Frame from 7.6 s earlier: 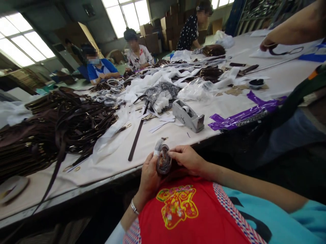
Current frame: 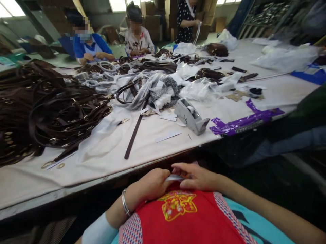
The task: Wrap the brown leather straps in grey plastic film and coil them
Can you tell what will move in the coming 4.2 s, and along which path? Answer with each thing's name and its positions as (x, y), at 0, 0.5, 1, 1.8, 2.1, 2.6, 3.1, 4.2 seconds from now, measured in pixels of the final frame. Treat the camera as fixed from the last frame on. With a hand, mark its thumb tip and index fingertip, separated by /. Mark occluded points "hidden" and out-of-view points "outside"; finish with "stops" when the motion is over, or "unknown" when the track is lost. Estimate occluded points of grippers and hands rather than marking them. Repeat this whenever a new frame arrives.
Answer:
brown leather strap in grey film with metal clasps: (175, 178) (175, 178) (186, 163) (184, 164) (185, 163) (185, 162) (188, 161) (193, 167)
left hand: (173, 182)/(171, 188) (164, 135)/(165, 134) (179, 165)/(180, 160) (172, 159)/(172, 161) (175, 159)/(173, 158) (174, 157)/(174, 160) (164, 154)/(164, 156) (172, 161)/(168, 164)
right hand: (184, 184)/(175, 172) (185, 179)/(187, 187) (194, 162)/(200, 173) (194, 166)/(200, 176) (194, 166)/(198, 175) (193, 168)/(195, 175) (200, 166)/(201, 173) (206, 167)/(210, 176)

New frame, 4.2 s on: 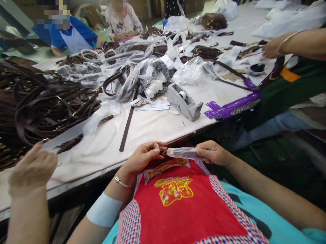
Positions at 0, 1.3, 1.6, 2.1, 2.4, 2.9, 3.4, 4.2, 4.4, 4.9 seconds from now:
brown leather strap in grey film with metal clasps: (183, 153) (188, 159) (186, 161) (186, 157) (182, 155) (181, 153) (166, 143) (182, 153) (167, 140) (167, 141)
left hand: (162, 150)/(159, 153) (184, 163)/(176, 173) (179, 167)/(176, 178) (177, 166)/(175, 178) (179, 171)/(175, 181) (177, 169)/(171, 180) (152, 132)/(153, 128) (178, 165)/(176, 175) (158, 138)/(161, 154) (164, 139)/(165, 136)
right hand: (196, 153)/(201, 160) (190, 154)/(192, 158) (191, 156)/(191, 159) (196, 161)/(186, 147) (195, 140)/(186, 139) (196, 136)/(187, 134) (178, 155)/(179, 160) (189, 141)/(192, 143) (181, 145)/(178, 148) (192, 156)/(190, 165)

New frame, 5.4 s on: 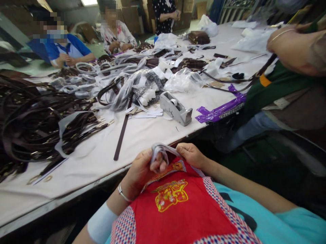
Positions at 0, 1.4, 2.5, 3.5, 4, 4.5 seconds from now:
brown leather strap in grey film with metal clasps: (160, 155) (128, 133) (165, 167) (157, 152) (162, 174) (165, 174)
left hand: (154, 150)/(158, 165) (115, 123)/(120, 129) (159, 163)/(160, 180) (143, 145)/(158, 150) (168, 168)/(167, 177) (165, 177)/(166, 182)
right hand: (176, 148)/(175, 157) (174, 152)/(173, 153) (179, 147)/(175, 152) (163, 150)/(161, 156) (167, 171)/(169, 166) (169, 174)/(168, 169)

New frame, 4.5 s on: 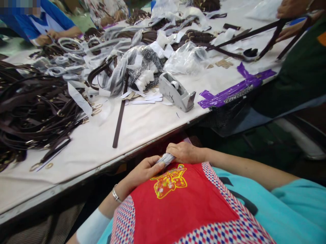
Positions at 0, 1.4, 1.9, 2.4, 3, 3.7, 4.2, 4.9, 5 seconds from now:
brown leather strap in grey film with metal clasps: (165, 161) hidden hidden hidden (135, 133) (146, 145) (153, 163) (159, 165) (159, 165)
tan and white paper band: hidden hidden hidden (134, 88) (148, 137) (143, 139) (154, 162) (160, 164) (160, 164)
right hand: (168, 160)/(167, 156) (152, 101)/(153, 97) unknown

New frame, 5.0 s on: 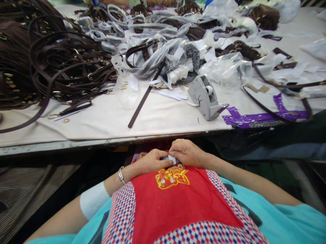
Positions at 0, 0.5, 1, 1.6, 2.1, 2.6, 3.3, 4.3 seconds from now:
brown leather strap in grey film with metal clasps: (171, 160) (171, 160) (168, 157) (170, 141) (174, 142) (171, 133) (165, 127) (174, 127)
tan and white paper band: (172, 159) (172, 160) (168, 155) (168, 142) (171, 143) (169, 135) (168, 130) (171, 128)
piece of clear tape: hidden hidden hidden (235, 88) (225, 99) (222, 114) hidden hidden
left hand: (175, 163)/(175, 165) (174, 162)/(177, 164) (171, 157)/(168, 162) (172, 144)/(174, 146) (176, 146)/(178, 144) (172, 138)/(172, 139) (169, 135)/(168, 138) (173, 132)/(176, 135)
right hand: (171, 153)/(171, 159) (171, 157)/(173, 159) (172, 158)/(172, 157) (237, 89)/(231, 92) (228, 103)/(226, 105) (218, 118)/(218, 121) (169, 132)/(174, 140) (175, 129)/(174, 134)

